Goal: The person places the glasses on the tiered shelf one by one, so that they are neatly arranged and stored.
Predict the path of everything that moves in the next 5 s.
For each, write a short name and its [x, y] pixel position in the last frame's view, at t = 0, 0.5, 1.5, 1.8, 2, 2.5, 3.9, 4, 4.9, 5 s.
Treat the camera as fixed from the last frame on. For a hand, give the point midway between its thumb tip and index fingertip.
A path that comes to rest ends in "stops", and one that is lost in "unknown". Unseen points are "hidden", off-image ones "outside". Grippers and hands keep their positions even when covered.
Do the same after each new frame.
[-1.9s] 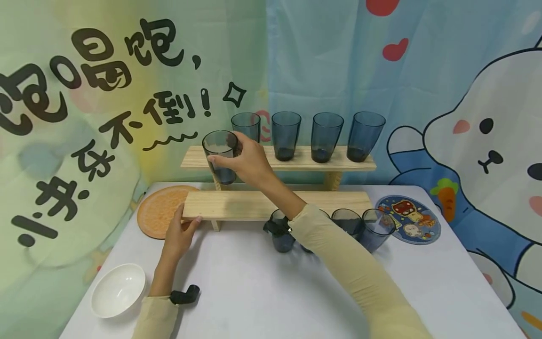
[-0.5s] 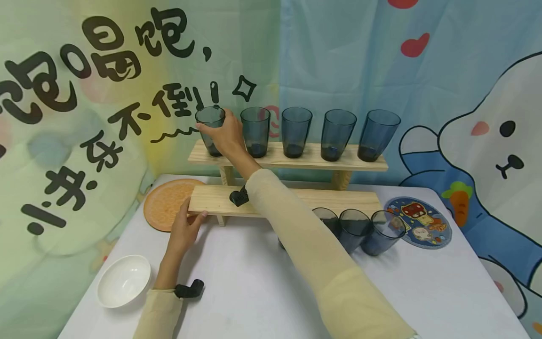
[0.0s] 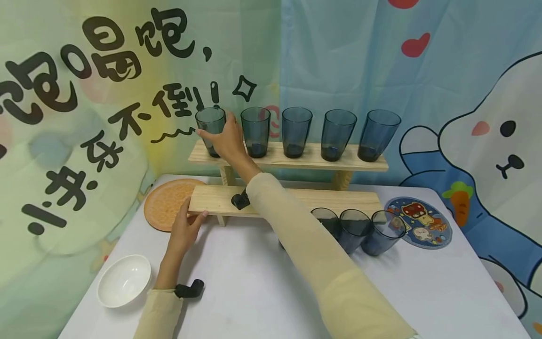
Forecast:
blue translucent glass: [384, 232] [384, 232] [384, 232] [384, 232] [384, 233] [384, 233] [379, 189] stops
right hand: [221, 120] [229, 144] [380, 192] [392, 216] [391, 222] [392, 223] [386, 178] [385, 178] [393, 175] [398, 176]

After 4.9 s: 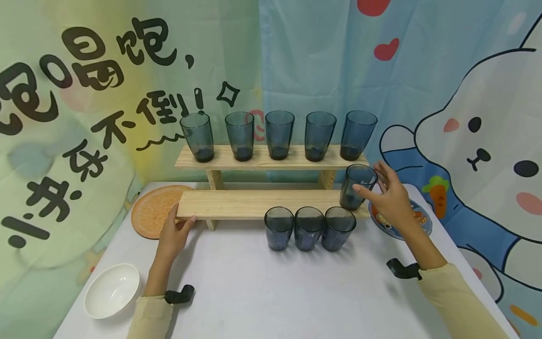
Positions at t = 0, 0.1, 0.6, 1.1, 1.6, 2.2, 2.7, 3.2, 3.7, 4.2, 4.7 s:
blue translucent glass: [338, 229] [338, 229] [338, 229] [337, 228] [338, 228] [345, 215] [334, 184] [308, 182] [305, 183] [305, 184] [303, 180]
right hand: [372, 172] [377, 172] [353, 208] [342, 216] [341, 217] [350, 204] [338, 172] [313, 168] [310, 171] [313, 170] [323, 186]

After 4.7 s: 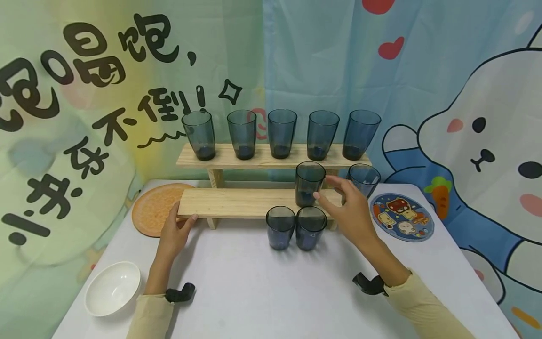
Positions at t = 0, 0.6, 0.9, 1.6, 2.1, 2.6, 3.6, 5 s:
blue translucent glass: [310, 228] [310, 228] [310, 228] [316, 226] [310, 196] [266, 180] [254, 185] [254, 185]
right hand: [325, 186] [315, 215] [315, 216] [322, 214] [316, 184] [273, 166] [260, 172] [284, 215]

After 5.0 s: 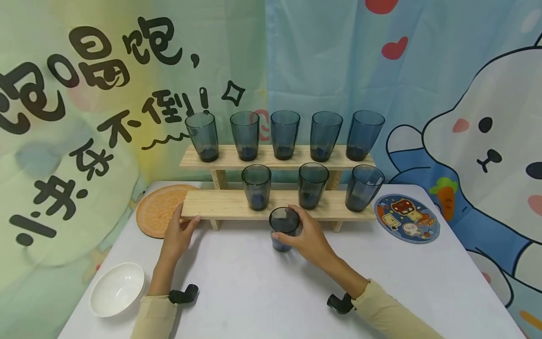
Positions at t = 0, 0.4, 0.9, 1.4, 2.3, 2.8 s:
blue translucent glass: [284, 229] [284, 229] [275, 229] [237, 217] [205, 186] [205, 188]
right hand: [288, 216] [287, 217] [278, 216] [240, 205] [209, 172] [210, 173]

